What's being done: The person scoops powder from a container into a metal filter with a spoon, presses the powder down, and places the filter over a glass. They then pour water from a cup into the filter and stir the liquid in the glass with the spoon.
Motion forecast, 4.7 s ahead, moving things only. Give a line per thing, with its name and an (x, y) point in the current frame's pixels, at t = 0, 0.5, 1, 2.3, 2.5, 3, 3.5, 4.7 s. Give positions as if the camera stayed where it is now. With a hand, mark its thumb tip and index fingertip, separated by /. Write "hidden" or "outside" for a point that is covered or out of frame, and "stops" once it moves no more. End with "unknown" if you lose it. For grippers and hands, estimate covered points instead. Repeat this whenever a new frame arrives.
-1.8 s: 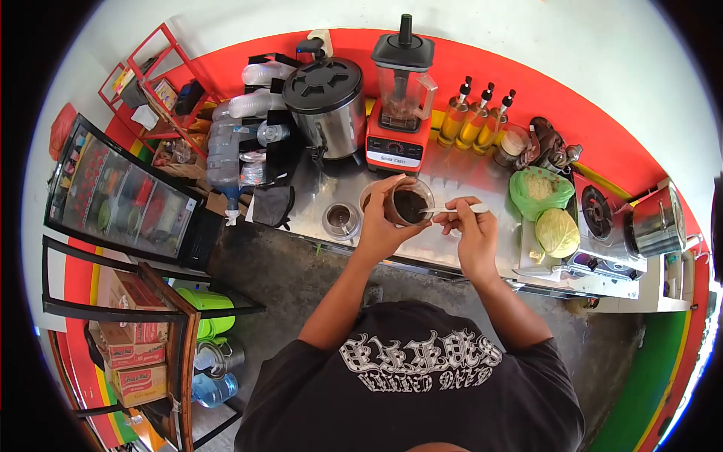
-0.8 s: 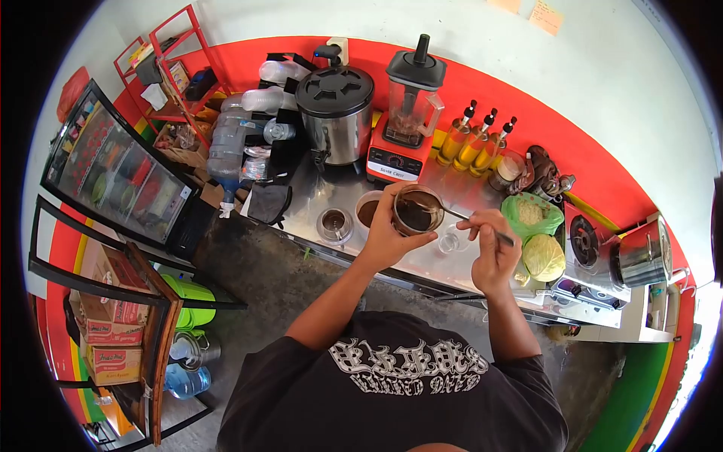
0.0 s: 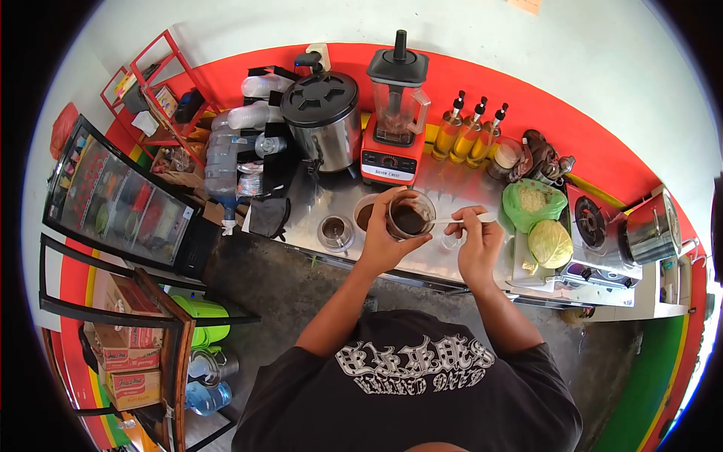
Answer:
clear glass of dark coffee: (410, 216) (409, 209) (410, 214) (428, 216) (433, 215) (452, 211) (464, 227) (458, 222)
metal spoon: (450, 221) (454, 209) (437, 221) (459, 223) (471, 221) (480, 220) (495, 242) (493, 234)
left hand: (430, 237)/(403, 186) (429, 233)/(402, 179) (429, 236)/(402, 183) (442, 242)/(428, 188) (446, 241)/(435, 189) (463, 239)/(456, 184) (471, 255)/(469, 200) (470, 249)/(462, 193)
right hand: (464, 208)/(451, 216) (473, 205)/(461, 207) (443, 224)/(443, 219) (468, 216)/(460, 222) (487, 211)/(473, 217) (488, 223)/(488, 219) (509, 233)/(494, 239) (503, 225)/(490, 231)

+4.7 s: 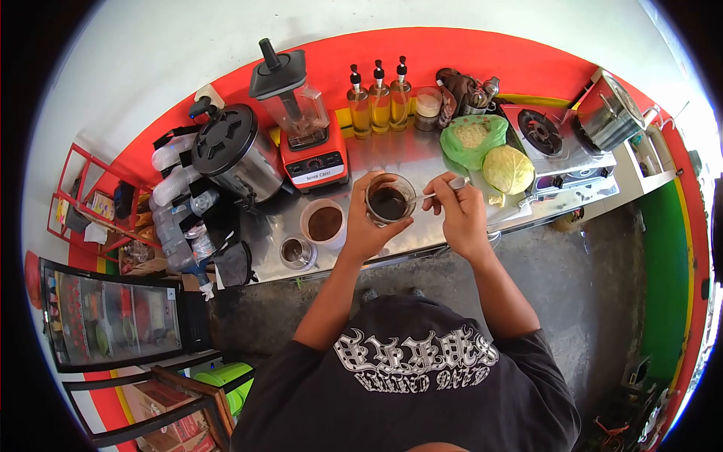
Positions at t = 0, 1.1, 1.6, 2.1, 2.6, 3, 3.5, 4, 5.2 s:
clear glass of dark coffee: (390, 199) (377, 199) (376, 204) (377, 200) (376, 203) (372, 209) (373, 215) (378, 216) (387, 219)
metal spoon: (428, 195) (405, 201) (418, 196) (404, 203) (418, 200) (401, 212) (400, 223) (409, 212) (418, 219)
left hand: (414, 219)/(381, 169) (401, 216)/(366, 169) (398, 221)/(367, 178) (400, 219)/(369, 173) (397, 219)/(366, 177) (395, 223)/(363, 180) (394, 228)/(361, 188) (394, 234)/(368, 189) (400, 244)/(387, 194)
right hand: (434, 182)/(425, 193) (409, 199)/(408, 199) (433, 176)/(422, 188) (415, 199)/(411, 200) (428, 182)/(416, 194) (411, 212)/(409, 207) (403, 218)/(401, 219) (420, 203)/(414, 204) (427, 216)/(422, 216)

